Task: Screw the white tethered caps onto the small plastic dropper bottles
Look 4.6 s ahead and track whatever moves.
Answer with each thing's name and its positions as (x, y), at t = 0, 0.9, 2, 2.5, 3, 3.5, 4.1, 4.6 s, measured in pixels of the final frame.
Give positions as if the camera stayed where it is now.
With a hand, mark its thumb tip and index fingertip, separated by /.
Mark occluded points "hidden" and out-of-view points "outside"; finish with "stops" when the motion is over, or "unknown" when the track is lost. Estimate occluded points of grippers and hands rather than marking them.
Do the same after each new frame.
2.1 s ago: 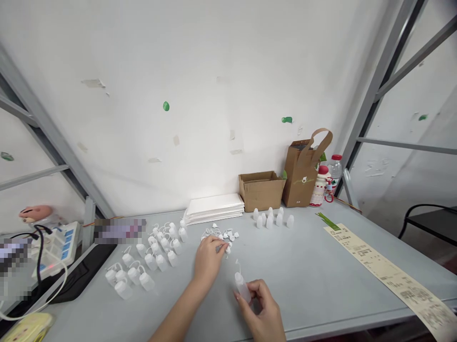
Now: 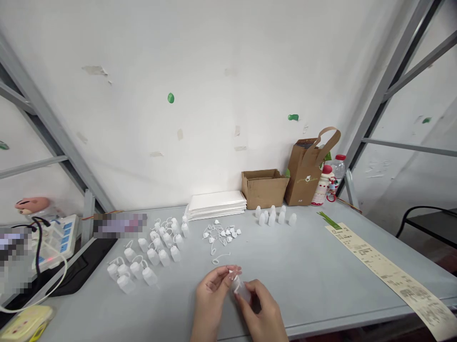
small translucent dropper bottle: (241, 290) (247, 285) (244, 284) (245, 286) (244, 289) (245, 281) stops
left hand: (236, 272)/(236, 270) (236, 274)/(236, 275) (232, 269)/(232, 269) (234, 273)/(234, 274) (234, 276)/(234, 277) (237, 283)/(240, 283) (235, 281)/(237, 292) (221, 270)/(224, 267)
right hand: (239, 291)/(238, 294) (245, 289)/(244, 288) (244, 287)/(241, 288) (244, 288)/(244, 295) (245, 288)/(241, 300) (251, 281)/(243, 293) (249, 282)/(244, 288) (250, 285)/(245, 283)

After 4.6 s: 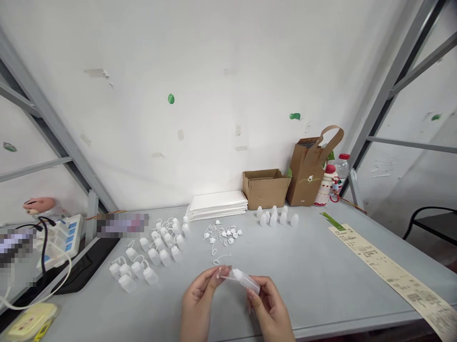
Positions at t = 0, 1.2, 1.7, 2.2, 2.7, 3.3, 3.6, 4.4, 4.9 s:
small translucent dropper bottle: (248, 283) (244, 291) (242, 292) (243, 291) (246, 286) (241, 296) (246, 261) (193, 223) (195, 224)
white needle-tip bottle cap: (236, 274) (231, 282) (229, 283) (231, 283) (235, 278) (233, 285) (242, 251) (192, 219) (194, 219)
left hand: (221, 271)/(225, 268) (218, 269)/(225, 260) (220, 269)/(226, 263) (224, 270)/(231, 264) (218, 265)/(231, 271) (227, 271)/(232, 277) (215, 278)/(218, 266) (211, 285)/(216, 269) (211, 284)/(216, 271)
right hand: (251, 287)/(246, 285) (244, 295)/(240, 293) (242, 296)/(238, 296) (244, 296)/(239, 297) (248, 292)/(242, 292) (237, 301)/(232, 293) (242, 265)/(241, 265) (198, 226)/(199, 219) (263, 213)/(263, 211)

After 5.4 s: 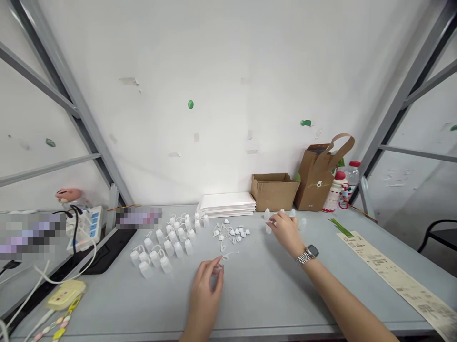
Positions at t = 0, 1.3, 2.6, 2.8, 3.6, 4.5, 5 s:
small translucent dropper bottle: (269, 227) (245, 281) (249, 284) stops
thin white cap tether: (230, 254) (242, 260) (245, 257) (243, 256) (241, 265) (247, 260) (249, 261)
left hand: (222, 268)/(224, 258) (239, 265)/(240, 264) (245, 273)/(245, 266) (243, 272)/(242, 266) (244, 271)/(249, 267) (248, 271)/(252, 262) (248, 273)/(254, 264)
right hand: (270, 221)/(269, 225) (242, 286)/(239, 282) (246, 283)/(243, 281) (246, 283)/(243, 277) (245, 287)/(241, 284) (245, 288)/(243, 289) (244, 288)/(245, 289)

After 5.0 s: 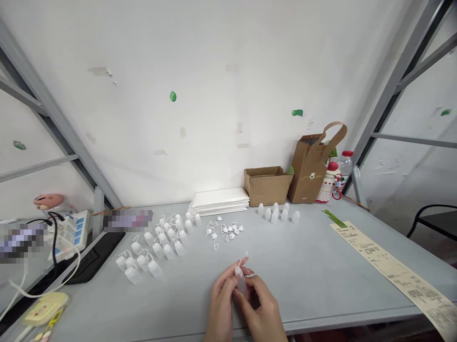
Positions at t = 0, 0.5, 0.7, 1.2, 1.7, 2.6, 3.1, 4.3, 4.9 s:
thin white cap tether: (242, 258) (242, 261) (241, 262) (233, 259) (242, 261) (231, 281) (225, 284) (225, 267) (231, 260)
left hand: (239, 272)/(246, 262) (236, 274)/(247, 263) (235, 274)/(245, 263) (236, 276)/(243, 273) (237, 277)/(243, 271) (241, 275)/(244, 263) (239, 275)/(244, 265) (235, 278)/(245, 263) (234, 270)/(244, 261)
right hand: (236, 288)/(237, 289) (236, 289)/(237, 291) (236, 290)/(237, 292) (238, 293)/(241, 296) (237, 300)/(239, 300) (238, 287)/(237, 282) (237, 287)/(237, 285) stops

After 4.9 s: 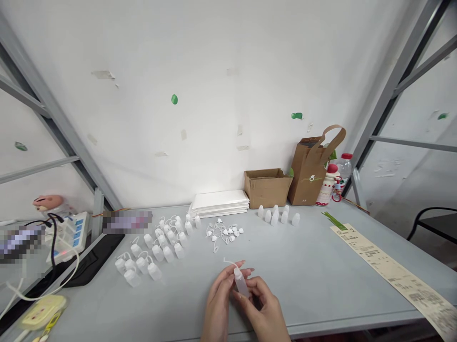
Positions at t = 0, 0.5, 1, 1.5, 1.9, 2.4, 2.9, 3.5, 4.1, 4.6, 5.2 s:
thin white cap tether: (231, 262) (236, 255) (236, 255) (236, 254) (230, 264) (225, 278) (230, 283) (234, 264) (231, 270) (233, 266) (234, 261)
white needle-tip bottle cap: (214, 238) (215, 242) (216, 246) (217, 250) (230, 270) (230, 273) (230, 273) (226, 271) (225, 273) (228, 274) (225, 271)
left hand: (234, 273)/(244, 264) (211, 240)/(217, 237) (208, 240)/(214, 239) (219, 249)/(221, 246) (231, 266)/(230, 264) (232, 272)/(232, 267) (234, 274)/(234, 272) (228, 269)/(229, 266) (228, 268)/(226, 275) (227, 269)/(227, 272) (226, 268)/(226, 270)
right hand: (236, 290)/(238, 291) (239, 287)/(242, 288) (238, 287)/(241, 288) (238, 287)/(239, 288) (234, 297)/(235, 296) (234, 297)/(236, 297) (234, 296)/(236, 296) (240, 287)/(239, 289) (237, 291)/(236, 292) (242, 285)/(233, 283) (239, 289)/(237, 281)

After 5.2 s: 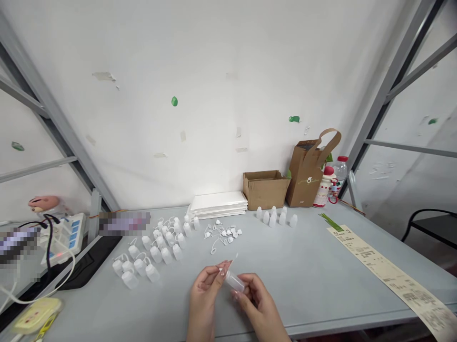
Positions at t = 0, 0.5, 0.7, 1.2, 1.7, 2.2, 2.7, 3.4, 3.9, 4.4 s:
small translucent dropper bottle: (236, 282) (239, 286) (244, 281) (246, 280) (238, 293) (238, 292) (238, 294) (238, 295) (238, 296) (239, 291)
thin white cap tether: (233, 262) (234, 268) (230, 277) (230, 278) (216, 283) (215, 284) (215, 284) (215, 286) (216, 290) (218, 285)
white needle-tip bottle cap: (224, 272) (229, 274) (238, 269) (239, 270) (228, 283) (227, 283) (226, 284) (227, 285) (227, 288) (229, 282)
left hand: (225, 268)/(225, 271) (231, 272)/(233, 270) (232, 279)/(235, 275) (229, 281)/(231, 286) (214, 267)/(216, 258) (216, 267)/(219, 261) (215, 267)/(218, 264) (220, 269)/(221, 267) (224, 272)/(223, 271) (210, 264)/(215, 261)
right hand: (237, 289)/(236, 282) (238, 286)/(232, 291) (246, 281)/(237, 293) (246, 280)/(241, 288) (237, 294)/(236, 302) (237, 295)/(237, 303) (236, 295)/(237, 303) (235, 296)/(238, 305) (235, 297)/(238, 308) (237, 293)/(238, 302)

